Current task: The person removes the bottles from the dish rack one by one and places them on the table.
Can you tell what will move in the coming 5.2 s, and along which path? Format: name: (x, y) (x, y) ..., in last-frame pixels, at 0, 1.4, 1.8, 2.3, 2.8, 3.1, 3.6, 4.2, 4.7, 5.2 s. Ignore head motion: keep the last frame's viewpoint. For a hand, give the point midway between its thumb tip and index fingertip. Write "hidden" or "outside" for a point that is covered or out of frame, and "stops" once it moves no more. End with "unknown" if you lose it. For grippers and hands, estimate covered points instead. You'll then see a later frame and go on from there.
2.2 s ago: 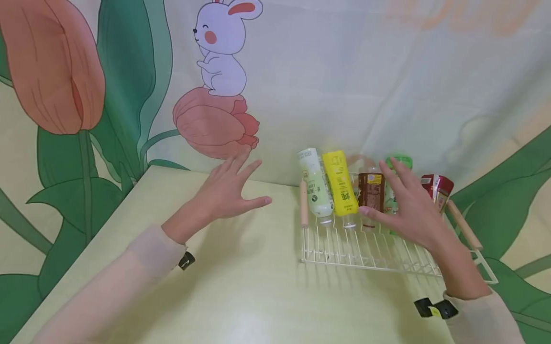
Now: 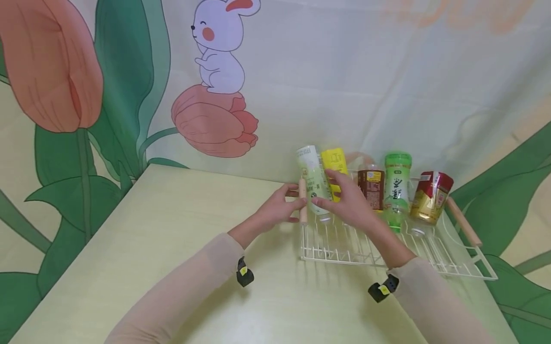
pale green and white bottle: (315, 183) (316, 179) (314, 179) (317, 178) (313, 174) (302, 193) (297, 206) (291, 209) (283, 196) (237, 155)
left hand: (302, 191) (304, 192) (304, 191) (301, 193) (287, 169) (294, 187) (292, 202) (288, 206) (277, 194) (238, 159)
right hand: (316, 183) (312, 188) (312, 187) (315, 186) (319, 184) (306, 195) (299, 205) (294, 208) (297, 197) (339, 163)

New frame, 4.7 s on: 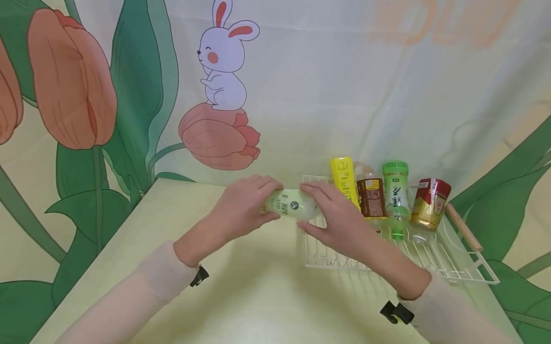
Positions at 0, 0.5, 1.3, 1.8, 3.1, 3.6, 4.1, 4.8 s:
pale green and white bottle: (284, 203) (240, 165) (173, 167) (168, 176) (169, 183) stops
yellow bottle: (345, 183) (345, 183) (346, 191) (347, 190) (328, 193) (330, 193) (331, 187) (317, 186)
left hand: (279, 202) (241, 170) (183, 169) (179, 176) (178, 182) (178, 183) (174, 190) (248, 168)
right hand: (297, 204) (337, 171) (340, 186) (338, 191) (331, 205) (333, 206) (334, 203) (326, 195)

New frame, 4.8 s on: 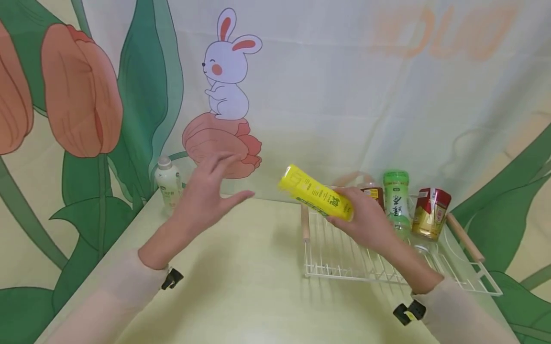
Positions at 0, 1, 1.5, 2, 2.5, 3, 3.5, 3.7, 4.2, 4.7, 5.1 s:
yellow bottle: (318, 194) (303, 232) (306, 230) (304, 232) (291, 222) (259, 188) (230, 173) (220, 174) (209, 178) (203, 186) (201, 192)
brown-labelled bottle: (373, 196) (373, 196) (373, 196) (373, 196) (373, 196) (373, 196) (373, 196) (373, 196) (374, 205) stops
left hand: (249, 176) (294, 226) (295, 226) (294, 231) (283, 222) (256, 191) (231, 177) (222, 176) (213, 180) (207, 186) (206, 192)
right hand: (327, 203) (306, 229) (307, 228) (305, 231) (304, 222) (331, 197) (356, 189) (362, 192) (364, 200) (364, 205) (367, 205)

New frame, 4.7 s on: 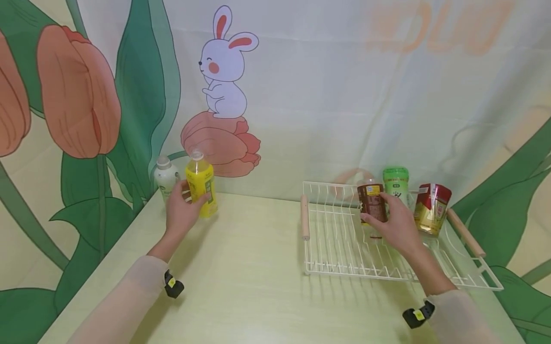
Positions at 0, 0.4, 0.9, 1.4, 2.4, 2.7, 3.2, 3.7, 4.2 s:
brown-labelled bottle: (372, 204) (373, 204) (368, 204) (366, 204) (365, 199) (353, 191) (323, 209) (318, 221) (313, 230)
left hand: (206, 185) (205, 192) (202, 194) (201, 194) (204, 206) (234, 202) (302, 208) (307, 212) (306, 224)
right hand: (364, 202) (367, 202) (364, 206) (361, 208) (361, 203) (351, 197) (326, 209) (320, 219) (317, 227)

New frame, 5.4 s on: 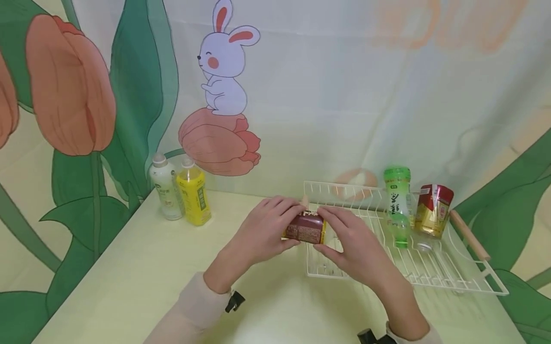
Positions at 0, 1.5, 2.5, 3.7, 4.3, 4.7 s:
brown-labelled bottle: (305, 226) (238, 205) (231, 208) stops
bright green bottle: (399, 204) (402, 204) (401, 204) (394, 200) (347, 199) (337, 225)
left hand: (299, 221) (238, 203) (231, 207) (231, 223) (295, 212) (311, 212)
right hand: (314, 224) (388, 198) (389, 204) (382, 198) (344, 202) (324, 219)

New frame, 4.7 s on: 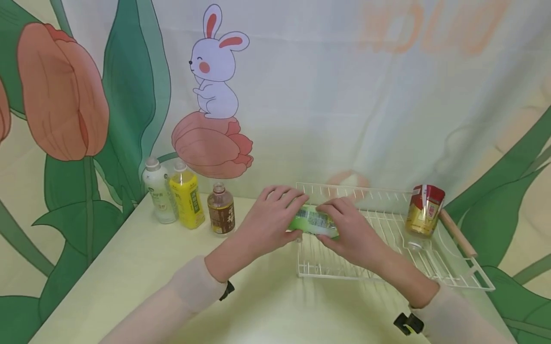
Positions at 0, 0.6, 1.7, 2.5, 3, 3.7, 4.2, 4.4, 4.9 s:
bright green bottle: (320, 224) (317, 229) (308, 228) (269, 197) (255, 202) (248, 204) (242, 203) stops
left hand: (302, 212) (303, 223) (294, 222) (263, 205) (256, 206) (249, 209) (245, 208) stops
right hand: (315, 219) (311, 226) (306, 222) (396, 198) (412, 211) (410, 216) (408, 216) (409, 215) (408, 220)

